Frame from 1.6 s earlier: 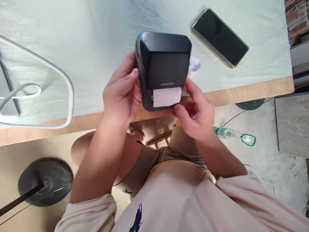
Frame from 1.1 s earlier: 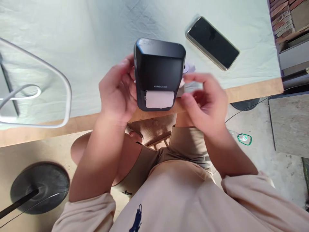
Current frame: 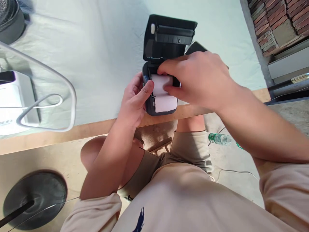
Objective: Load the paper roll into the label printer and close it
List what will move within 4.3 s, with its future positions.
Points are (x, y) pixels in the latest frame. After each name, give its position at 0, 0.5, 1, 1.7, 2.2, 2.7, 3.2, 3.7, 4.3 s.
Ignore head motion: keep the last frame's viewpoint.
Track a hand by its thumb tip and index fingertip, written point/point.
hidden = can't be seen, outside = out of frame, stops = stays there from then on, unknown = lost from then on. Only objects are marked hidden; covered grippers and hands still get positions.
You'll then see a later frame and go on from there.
black label printer: (163, 81) (159, 82) (160, 78) (155, 75) (155, 74) (156, 80) (161, 86) (160, 87) (161, 89)
white paper roll with wide black core: (162, 86) (175, 68) (217, 77) hidden hidden hidden (205, 80) stops
white paper roll with narrow core: (187, 84) (187, 84) (187, 84) (180, 82) (170, 65) (156, 79) (164, 96) (165, 101) (166, 103)
left hand: (152, 77)/(157, 72) (151, 74)/(154, 73) (151, 72)/(156, 74) (142, 71)/(150, 70) (145, 71)/(149, 72) (147, 73)/(149, 70) (166, 96)/(151, 70) (162, 95)/(148, 70) (158, 92)/(149, 70)
right hand: (166, 88)/(165, 80) (177, 81)/(169, 58) (205, 86)/(209, 73) (173, 89)/(172, 77) (174, 80)/(166, 61) (164, 78)/(162, 81) (169, 109)/(167, 104) (165, 86)/(165, 63) (166, 87)/(166, 65)

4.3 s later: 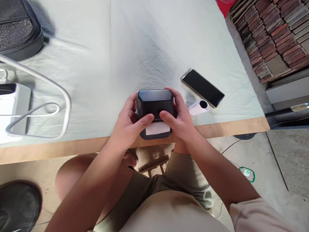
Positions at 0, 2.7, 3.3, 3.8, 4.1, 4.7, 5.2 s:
black label printer: (155, 112) hidden (158, 112) (157, 112) (158, 113) (158, 115) (163, 106)
white paper roll with narrow core: (157, 129) hidden (161, 129) (160, 127) (162, 129) (163, 130) (169, 124)

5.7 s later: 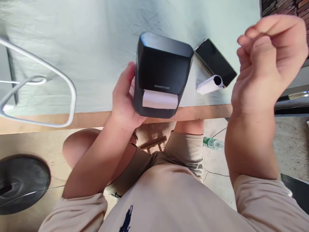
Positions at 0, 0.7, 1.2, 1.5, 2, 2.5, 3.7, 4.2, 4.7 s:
black label printer: (162, 75) (161, 71) (163, 68) (161, 70) (157, 65) (157, 65) (157, 62) (162, 76) (156, 76)
white paper roll with wide black core: (211, 84) (211, 84) (211, 84) (211, 84) (211, 84) (211, 84) (161, 76) (165, 98) (159, 99)
white paper roll with narrow core: (160, 100) (163, 75) (164, 76) (167, 76) (203, 94) (191, 95) stops
left hand: (131, 58)/(157, 60) (139, 58)/(164, 66) (147, 66)/(161, 70) (148, 67)/(164, 68) (141, 61)/(157, 59) (142, 60)/(152, 60) (155, 73)/(156, 66) (161, 87)/(158, 69) (144, 73)/(148, 83)
right hand: (255, 45)/(249, 34) (177, 72)/(190, 26) (164, 82)/(171, 73) (168, 84)/(168, 63) (189, 104)/(194, 89) (207, 91)/(223, 77) (162, 102)/(160, 94) outside (148, 83)/(147, 50)

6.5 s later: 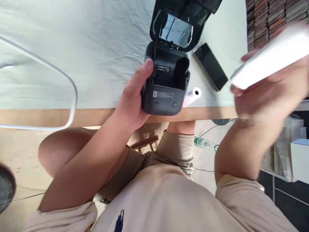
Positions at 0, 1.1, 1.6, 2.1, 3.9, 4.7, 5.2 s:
black label printer: (168, 71) (167, 72) (166, 72) (169, 76) (170, 79) (165, 78) (166, 73)
white paper roll with narrow core: (192, 96) (201, 91) (177, 65) (178, 76) (164, 102) (182, 71) (197, 103)
left hand: (153, 55)/(173, 57) (152, 57)/(169, 56) (155, 57)/(175, 62) (165, 64)/(168, 71) (145, 60)/(165, 66) (152, 59)/(175, 66) (146, 54)/(175, 56)

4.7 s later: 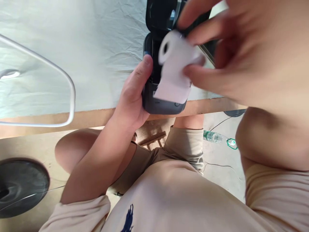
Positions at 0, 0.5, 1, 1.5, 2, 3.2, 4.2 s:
black label printer: (162, 70) (163, 64) (163, 63) (163, 62) (164, 63) (167, 68) (163, 65)
white paper roll with wide black core: hidden (219, 75) (214, 76) (237, 72) (195, 50) (177, 67) (169, 64)
white paper roll with narrow core: (178, 58) (201, 94) (194, 82) (194, 82) hidden hidden hidden
left hand: (145, 49)/(171, 54) (138, 44)/(170, 42) (138, 46)/(172, 42) (137, 48)/(162, 37) (144, 47)/(172, 53) (165, 53)/(168, 61) (148, 50)/(159, 66)
right hand: (182, 67)/(186, 24) (184, 103)/(195, 84) (200, 77)/(211, 67) (230, 77)/(256, 55) (191, 71)/(190, 29) (179, 70)/(179, 60) (180, 71)/(179, 67)

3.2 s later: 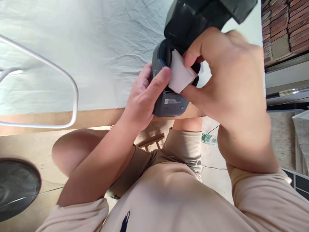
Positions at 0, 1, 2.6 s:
black label printer: (173, 72) (169, 69) (183, 86)
white paper roll with wide black core: (181, 71) (175, 68) (177, 117)
left hand: (172, 58)/(174, 65) (156, 54)/(165, 70) (192, 89)/(173, 71)
right hand: (183, 74)/(183, 65) (185, 75)/(184, 72) (192, 105)/(208, 62)

